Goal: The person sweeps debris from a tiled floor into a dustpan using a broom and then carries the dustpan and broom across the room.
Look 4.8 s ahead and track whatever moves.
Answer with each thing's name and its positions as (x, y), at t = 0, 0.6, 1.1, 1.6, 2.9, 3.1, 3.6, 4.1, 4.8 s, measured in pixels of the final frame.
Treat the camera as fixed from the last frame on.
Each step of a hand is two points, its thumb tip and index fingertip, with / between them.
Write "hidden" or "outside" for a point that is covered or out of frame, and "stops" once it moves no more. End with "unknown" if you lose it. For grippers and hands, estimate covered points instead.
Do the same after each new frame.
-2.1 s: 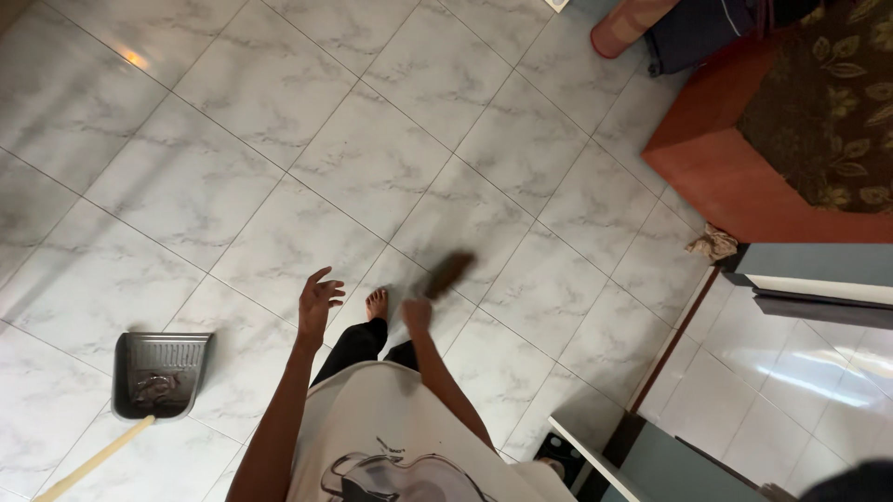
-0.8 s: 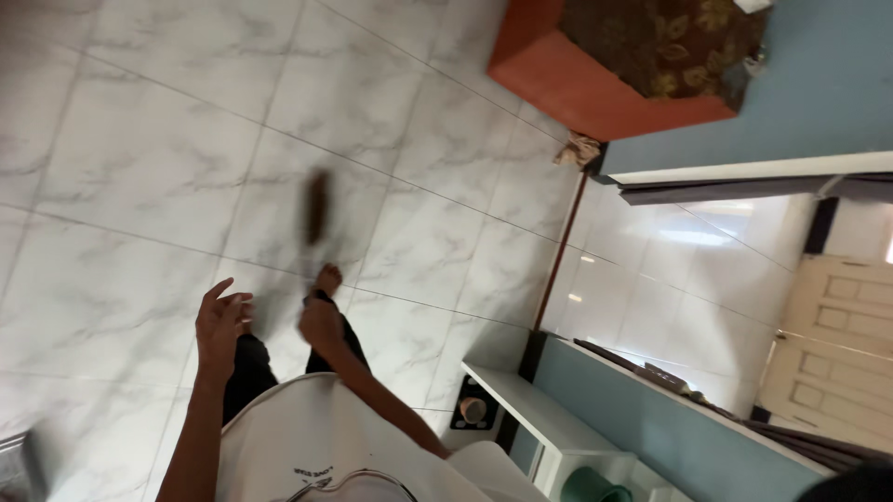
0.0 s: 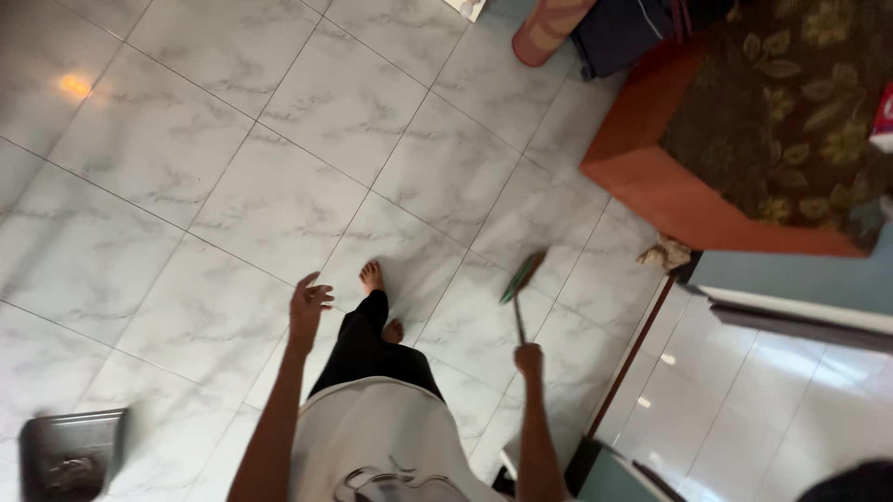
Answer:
green broom with patterned handle: (518, 296) (322, 185) (525, 187) (414, 150) (401, 111) (327, 94) (522, 8) (404, 11) outside
left hand: (325, 287)/(319, 271) (320, 234)/(314, 219) (332, 215)/(327, 202) (400, 204)/(389, 186) (384, 132)/(372, 119) (374, 114)/(361, 100) (352, 116)/(337, 107) (408, 50)/(390, 45) (374, 68)/(356, 69)
right hand: (505, 333)/(511, 329) (401, 249)/(401, 248) (560, 253)/(560, 255) (446, 198)/(449, 201) (425, 164)/(434, 171) (438, 120)/(444, 129) (536, 59)/(543, 66) (434, 53)/(439, 51) outside

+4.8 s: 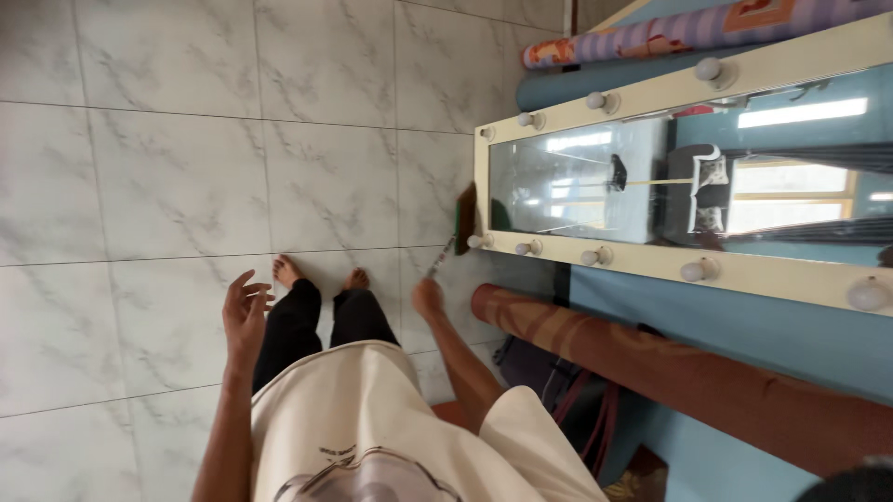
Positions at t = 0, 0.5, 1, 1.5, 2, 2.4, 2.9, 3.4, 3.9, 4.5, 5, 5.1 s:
green broom with patterned handle: (452, 243) (268, 174) (349, 249) (245, 214) (228, 250) (289, 423) (257, 234) (139, 478) (119, 271) (109, 347) (145, 129) (82, 145)
left hand: (266, 293)/(258, 274) (221, 282)/(211, 261) (164, 296)/(154, 277) (130, 345)/(120, 332) (237, 417)/(224, 407) (291, 445)/(279, 439) (274, 455)/(262, 448) (152, 491)/(136, 488) outside (26, 421)/(10, 411) outside outside
right hand: (415, 279)/(420, 284) (364, 236)/(369, 245) (351, 269)/(359, 282) (311, 263)/(314, 272) (301, 289)/(316, 291) (350, 388)/(353, 385) (332, 242)/(337, 238) (233, 431)/(248, 422) (192, 275)/(194, 275) (212, 313)/(213, 310) (216, 195)/(224, 200) (174, 219)/(183, 228)

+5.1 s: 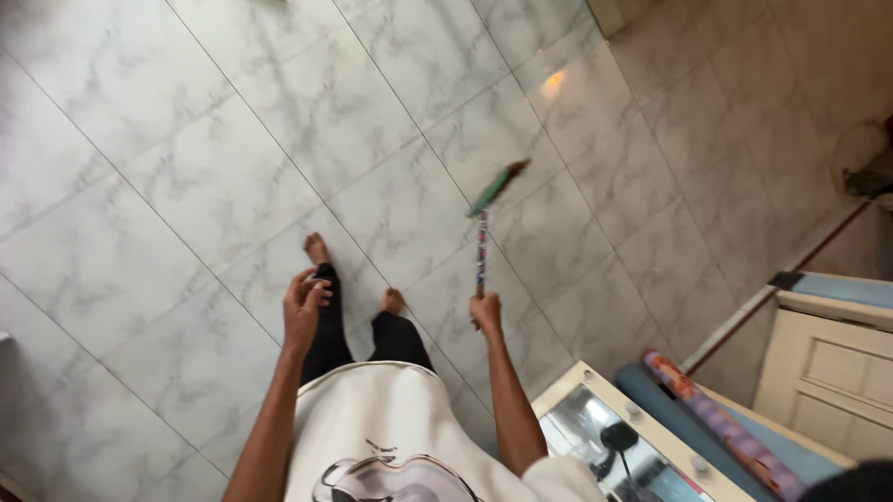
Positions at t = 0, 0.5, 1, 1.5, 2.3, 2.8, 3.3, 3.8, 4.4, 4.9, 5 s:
green broom with patterned handle: (483, 227) (247, 209) (442, 154) (223, 101) (479, 43) outside outside outside outside outside outside
left hand: (318, 284)/(316, 268) (209, 194)/(215, 183) (196, 158)/(206, 151) (207, 103)/(220, 98) outside outside outside outside outside outside outside
right hand: (471, 298)/(470, 307) (320, 256)/(328, 259) (426, 210)/(425, 216) (288, 170)/(287, 169) (460, 110)/(458, 110) (342, 4)/(346, 9) outside/(460, 1) outside outside outside outside

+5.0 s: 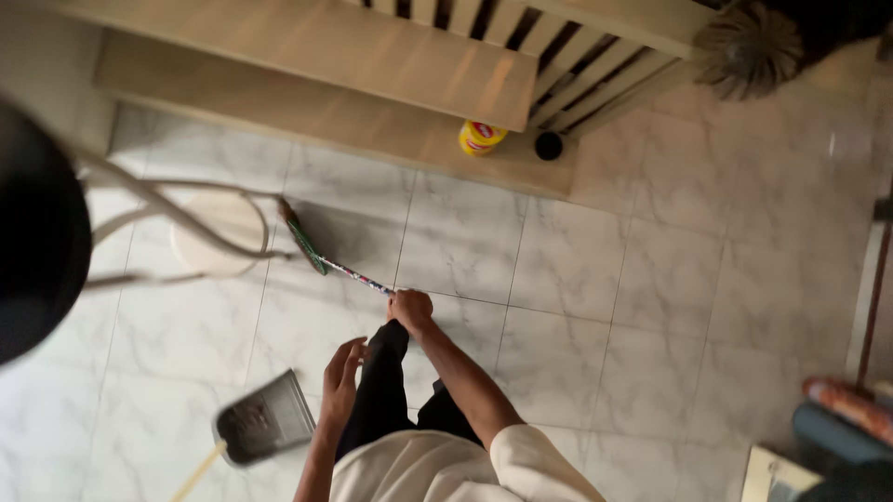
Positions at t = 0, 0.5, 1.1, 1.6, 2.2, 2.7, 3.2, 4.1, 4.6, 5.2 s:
green broom with patterned handle: (332, 265) (523, 262) (447, 280) (609, 319) (474, 471) (595, 264) (554, 450) (669, 320) outside (693, 261)
left hand: (354, 351)/(366, 342) (374, 292)/(385, 302) (408, 292)/(418, 303) (451, 322)/(458, 331) (523, 313)/(514, 322) (535, 271)/(526, 279) (560, 308)/(554, 313) (629, 385)/(618, 387) (667, 364)/(657, 367) (692, 342)/(681, 344)
right hand: (398, 299)/(398, 297) (536, 324)/(540, 333) (483, 371)/(482, 368) (573, 382)/(575, 387) (444, 454)/(433, 460) (530, 299)/(522, 299) (477, 459)/(480, 460) (590, 400)/(585, 397) (559, 494)/(549, 500) (617, 335)/(616, 333)

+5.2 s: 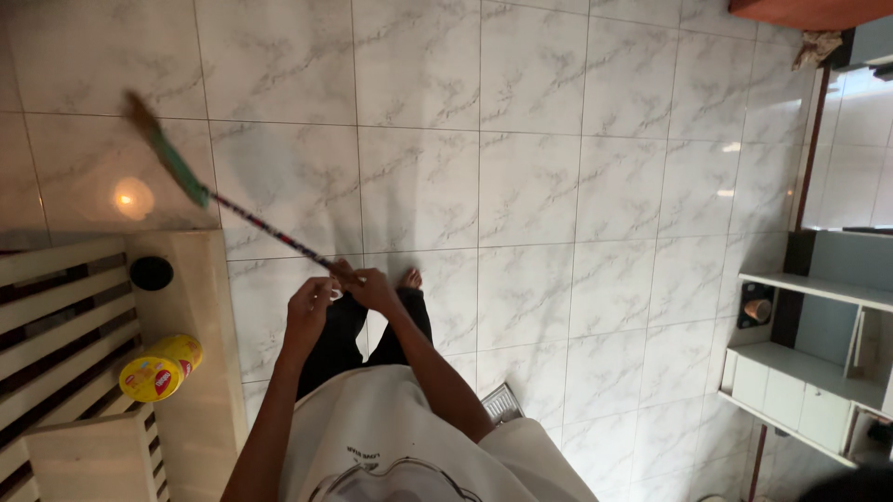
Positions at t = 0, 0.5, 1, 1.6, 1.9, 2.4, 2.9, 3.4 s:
green broom with patterned handle: (234, 209) (552, 176) (411, 168) (539, 64) (549, 108) (255, 48) outside (406, 12)
left hand: (330, 285)/(337, 286) (372, 246)/(380, 250) (469, 200)/(473, 199) (423, 155)/(430, 155) (408, 138)/(416, 142) (380, 110)/(388, 115) (403, 57)/(412, 61) outside
right hand: (352, 287)/(352, 278) (563, 246)/(563, 241) (441, 224)/(443, 212) (584, 145)/(582, 138) (545, 142)/(556, 139) (400, 109)/(397, 105) (588, 46)/(597, 55) (451, 55)/(457, 60)

